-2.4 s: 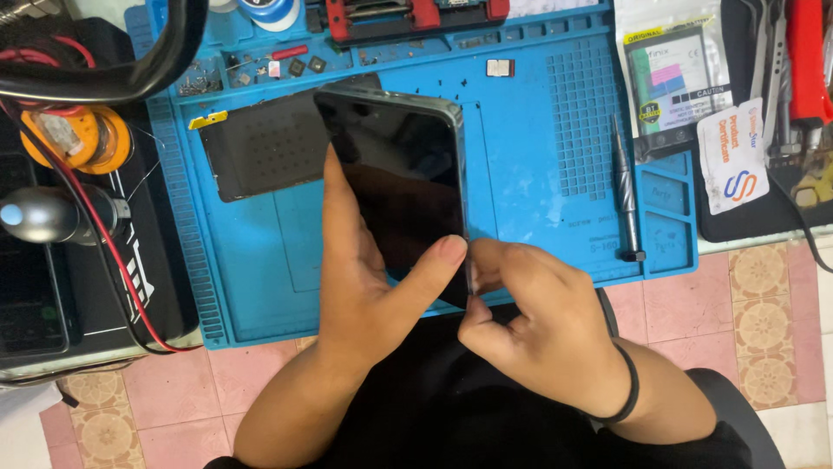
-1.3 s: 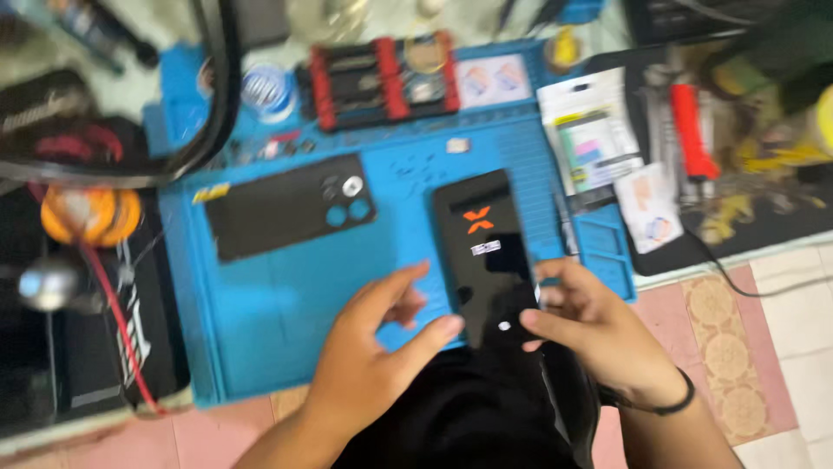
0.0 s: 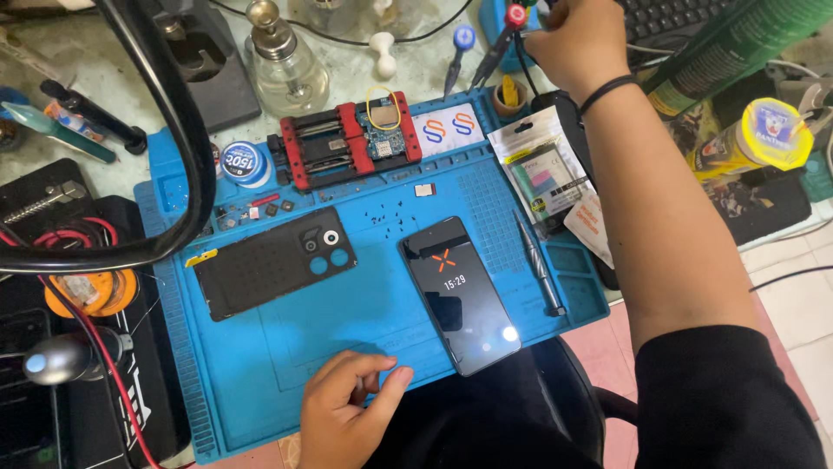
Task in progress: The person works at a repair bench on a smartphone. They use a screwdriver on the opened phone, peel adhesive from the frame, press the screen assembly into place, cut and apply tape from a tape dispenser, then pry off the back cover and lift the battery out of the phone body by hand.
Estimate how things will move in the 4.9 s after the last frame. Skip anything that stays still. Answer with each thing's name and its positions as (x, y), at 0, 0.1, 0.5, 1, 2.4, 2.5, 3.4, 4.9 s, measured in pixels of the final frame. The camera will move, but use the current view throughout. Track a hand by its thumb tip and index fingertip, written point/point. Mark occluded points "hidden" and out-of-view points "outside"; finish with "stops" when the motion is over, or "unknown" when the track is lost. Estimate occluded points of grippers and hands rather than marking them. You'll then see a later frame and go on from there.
blue tape dispenser with yellow roll: (508, 23) (507, 26) (507, 25) (566, 33) (344, 364) (344, 363) (349, 364) (353, 372)
left hand: (406, 373)/(392, 363) (406, 375)/(392, 364) (406, 375)/(392, 363) (412, 376)/(396, 366) (367, 397)/(311, 311) (367, 397)/(310, 311) (348, 389)/(330, 352) (351, 378)/(319, 317)
right hand: (533, 38)/(555, 29) (529, 41)/(554, 28) (516, 20)/(532, 33) (562, 11)/(592, 15) (387, 339)/(385, 334) (396, 334)/(395, 328) (376, 380)/(378, 339) (375, 385)/(385, 366)

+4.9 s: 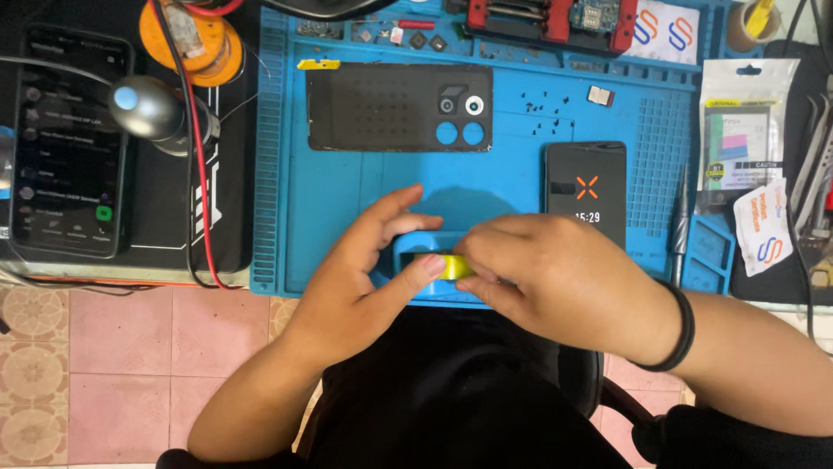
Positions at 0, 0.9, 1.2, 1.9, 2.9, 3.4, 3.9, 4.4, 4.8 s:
black smartphone: (583, 215) (583, 215) (583, 215) (583, 215) (583, 215) (583, 215) (583, 215) (583, 215) (570, 229)
blue tape dispenser with yellow roll: (440, 266) (467, 265) (459, 262) (460, 262) (520, 253) outside outside outside outside
left hand: (433, 271)/(416, 195) (446, 313)/(444, 231) (435, 313)/(440, 229) (433, 312)/(437, 229) (419, 322)/(365, 174) (415, 306)/(399, 224) (416, 296)/(402, 225) stops
right hand: (463, 288)/(484, 273) (533, 272)/(534, 271) (532, 263)/(528, 264) (513, 255)/(523, 261) (511, 294)/(517, 212) outside unknown

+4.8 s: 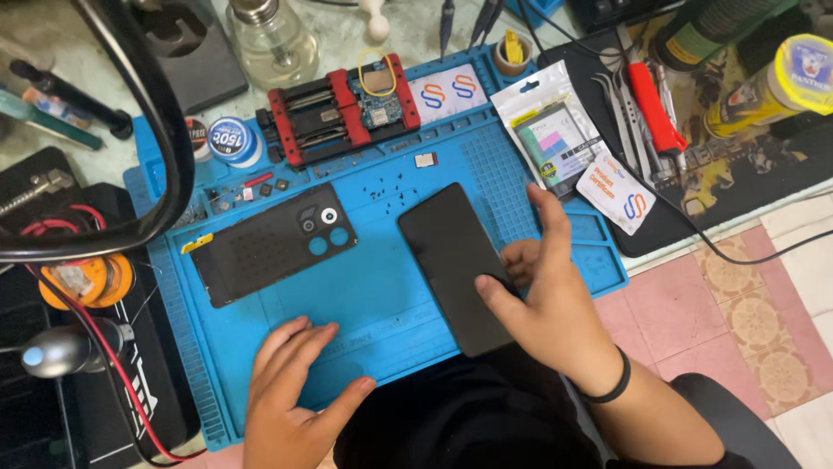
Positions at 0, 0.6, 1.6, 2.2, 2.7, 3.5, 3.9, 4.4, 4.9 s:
black smartphone: (458, 270) (409, 278) (425, 345) (437, 325) (441, 326) (443, 324) (414, 326) (350, 335) (358, 332)
piece of clear tape: hidden hidden hidden (483, 355) (472, 347) (470, 321) (425, 314) hidden hidden
left hand: (367, 385)/(330, 331) (404, 307)/(378, 253) (433, 379)/(420, 275) (446, 343)/(431, 283) (447, 344)/(434, 278) (453, 350)/(427, 275) (415, 335)/(384, 262) (322, 338)/(360, 283) (348, 341)/(345, 267)
right hand: (479, 289)/(538, 192) (454, 325)/(529, 240) (477, 319)/(473, 278) (504, 341)/(498, 328) (492, 346)/(489, 332) (473, 347)/(479, 295) (469, 368)/(462, 317) (637, 207)/(639, 203) (688, 176)/(689, 174)

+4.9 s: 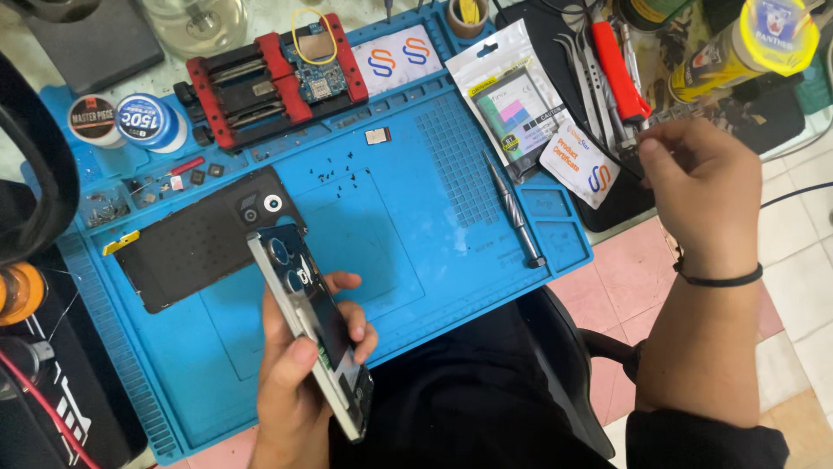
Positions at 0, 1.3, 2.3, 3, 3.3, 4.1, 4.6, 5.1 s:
black smartphone: (312, 328) (317, 322) (326, 322) (320, 302) (324, 290) (329, 275) (331, 266) (346, 306)
black-handled scissors: hidden hidden hidden hidden hidden outside outside (595, 182)
left hand: (300, 340)/(298, 257) (313, 347)/(258, 247) (327, 355)/(259, 249) (331, 333)/(262, 248) (321, 299)/(280, 247) unknown
right hand: (649, 143)/(650, 140) (508, 240)/(499, 223) (624, 192)/(626, 196) (554, 127)/(550, 94) outside outside outside (602, 236)/(643, 153)

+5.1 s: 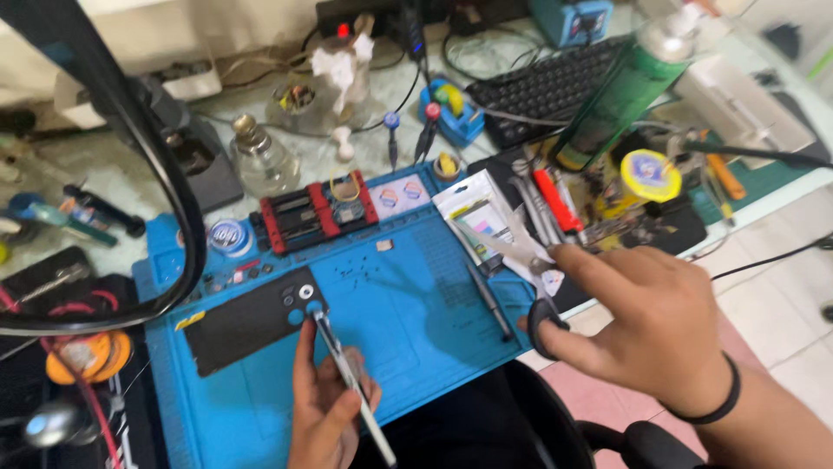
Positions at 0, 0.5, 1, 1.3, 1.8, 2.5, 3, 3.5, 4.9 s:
black smartphone: (354, 384) (358, 357) (367, 361) (372, 362) (372, 362) (338, 380) (341, 384) (349, 384) (340, 378)
black-handled scissors: (534, 276) (403, 412) (399, 404) (405, 406) (403, 403) (430, 348) (385, 351) stops
piece of clear tape: hidden (363, 342) (374, 349) (379, 350) (378, 351) hidden hidden hidden (368, 383)
left hand: (348, 395)/(306, 323) (336, 356)/(298, 300) (357, 365)/(314, 304) (364, 366)/(318, 306) (365, 367)/(317, 309) (318, 380)/(284, 326) (323, 385)/(287, 327) (336, 389)/(298, 329) (359, 401)/(278, 347)
right hand: (543, 314)/(557, 256) outside/(417, 404) outside/(414, 401) outside/(417, 400) (428, 466)/(419, 401) (477, 385)/(457, 325) (418, 349)/(410, 322) (414, 345)/(397, 322) (396, 408)/(386, 347)

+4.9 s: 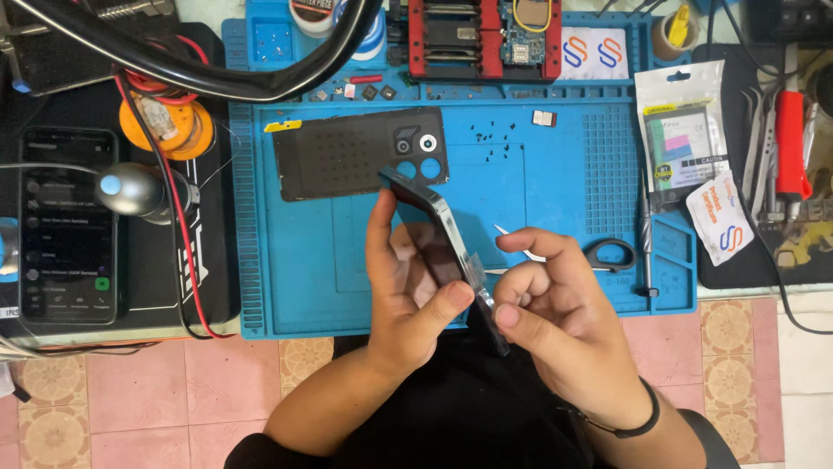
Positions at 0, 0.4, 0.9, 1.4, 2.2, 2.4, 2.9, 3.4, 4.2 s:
black smartphone: (445, 258) (446, 259) (447, 260) (448, 261) (448, 261) (448, 263) (440, 257) (430, 257) (379, 265)
black-handled scissors: (573, 258) (573, 258) (573, 258) (573, 258) (573, 258) (573, 258) (573, 258) (573, 258) (565, 277)
left hand: (462, 291)/(382, 196) (466, 293)/(384, 198) (470, 299)/(387, 203) (473, 301)/(391, 205) (477, 303)/(394, 211) (478, 308)/(395, 210) (475, 309)/(386, 217) (461, 301)/(373, 205) (367, 264)/(326, 178)
right hand: (502, 315)/(507, 244) (504, 316)/(510, 244) (504, 314)/(505, 241) (509, 313)/(507, 240) (502, 314)/(505, 239) (498, 314)/(502, 243) (489, 313)/(500, 258) (489, 322)/(493, 276) (564, 336)/(582, 245)

